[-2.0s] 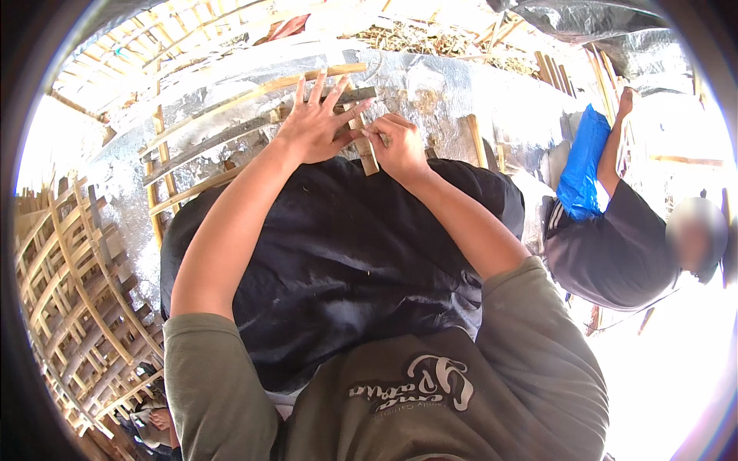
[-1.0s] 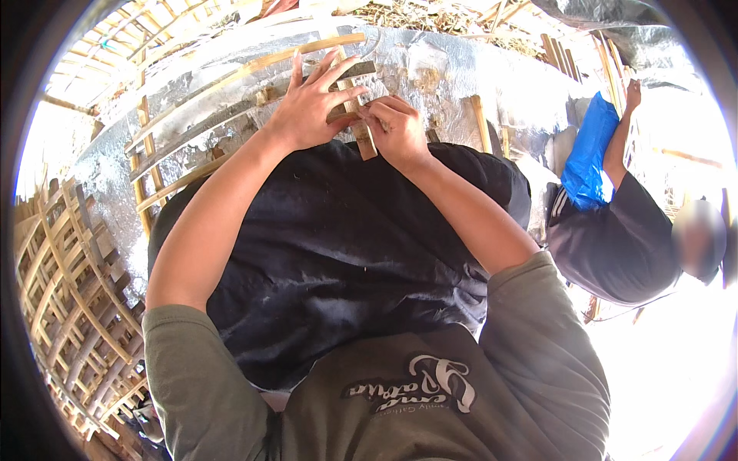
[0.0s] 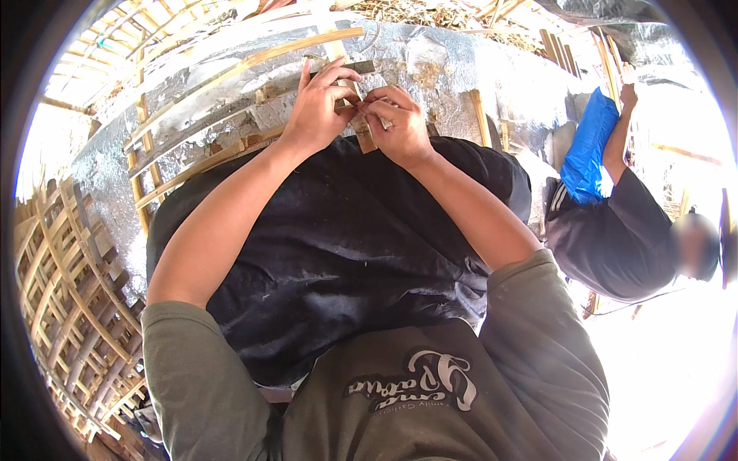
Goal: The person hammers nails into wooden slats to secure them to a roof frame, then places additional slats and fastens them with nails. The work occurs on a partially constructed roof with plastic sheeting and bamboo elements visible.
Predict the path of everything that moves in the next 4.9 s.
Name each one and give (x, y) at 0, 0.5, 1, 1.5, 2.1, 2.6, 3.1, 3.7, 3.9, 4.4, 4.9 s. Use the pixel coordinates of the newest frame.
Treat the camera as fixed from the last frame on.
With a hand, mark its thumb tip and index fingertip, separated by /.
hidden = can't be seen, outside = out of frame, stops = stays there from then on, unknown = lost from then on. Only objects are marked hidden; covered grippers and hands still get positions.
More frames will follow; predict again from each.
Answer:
small metal nail: (357, 106) (354, 97) (352, 98) (356, 105) (353, 103) (359, 105) (357, 97) (355, 91) stops
left hand: (351, 106)/(355, 106) (352, 108)/(348, 110) (353, 108)/(348, 108) (353, 109)/(345, 112) (348, 110)/(342, 111) (357, 108)/(346, 112) (355, 102)/(344, 106) (352, 93)/(342, 97) (352, 94)/(341, 97) (351, 93)/(347, 91) (351, 92)/(350, 90)
right hand: (369, 113)/(365, 113) (362, 104)/(370, 91) (356, 103)/(365, 87) (428, 59)/(427, 46) (384, 120)/(394, 105) (357, 141)/(350, 132) (358, 135)/(347, 126) (356, 127)/(346, 117) (357, 123)/(352, 121) (379, 99)/(359, 88) (383, 108)/(357, 96)

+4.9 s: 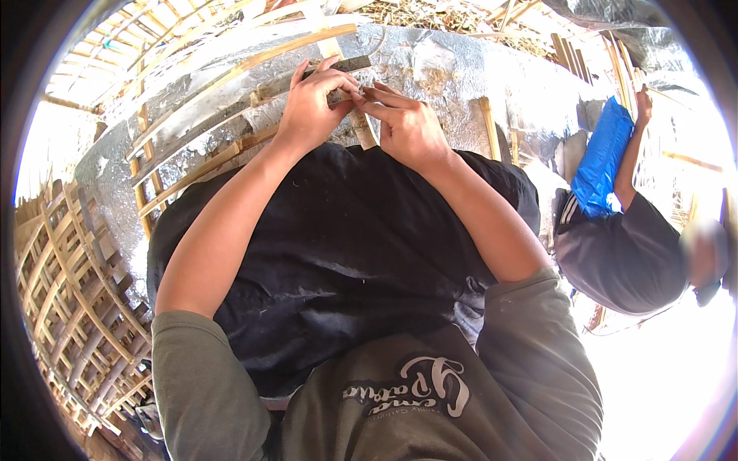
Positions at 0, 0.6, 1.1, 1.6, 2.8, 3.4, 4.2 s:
left hand: (353, 101)/(352, 98) (354, 98)/(351, 92) (354, 100)/(352, 93) (353, 102)/(352, 93) (357, 100)/(353, 93) (353, 98)/(350, 79) (361, 100)/(354, 88)
right hand: (386, 118)/(359, 105) (383, 109)/(366, 98) (374, 102)/(370, 93) (378, 100)/(369, 91) (372, 92)/(372, 85) (373, 88)/(373, 83) (364, 97)/(362, 90)

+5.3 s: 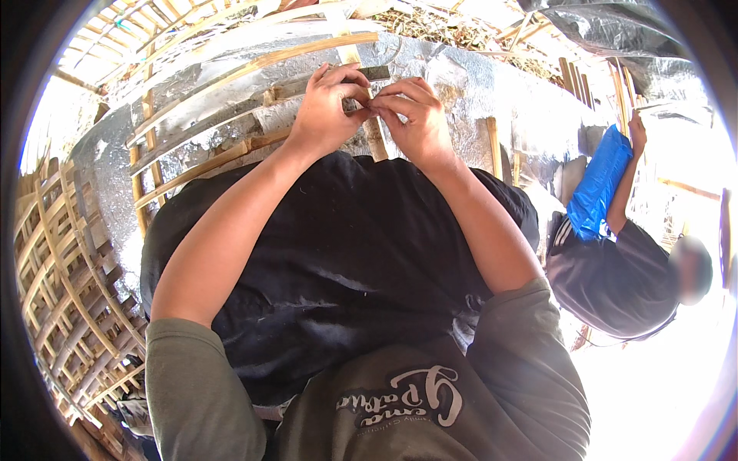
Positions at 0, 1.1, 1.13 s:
left hand: (372, 109)/(364, 107) (353, 110)/(344, 114) (351, 110)/(342, 114)
right hand: (380, 110)/(374, 103) (515, 202)/(516, 194) (511, 209)/(512, 200)

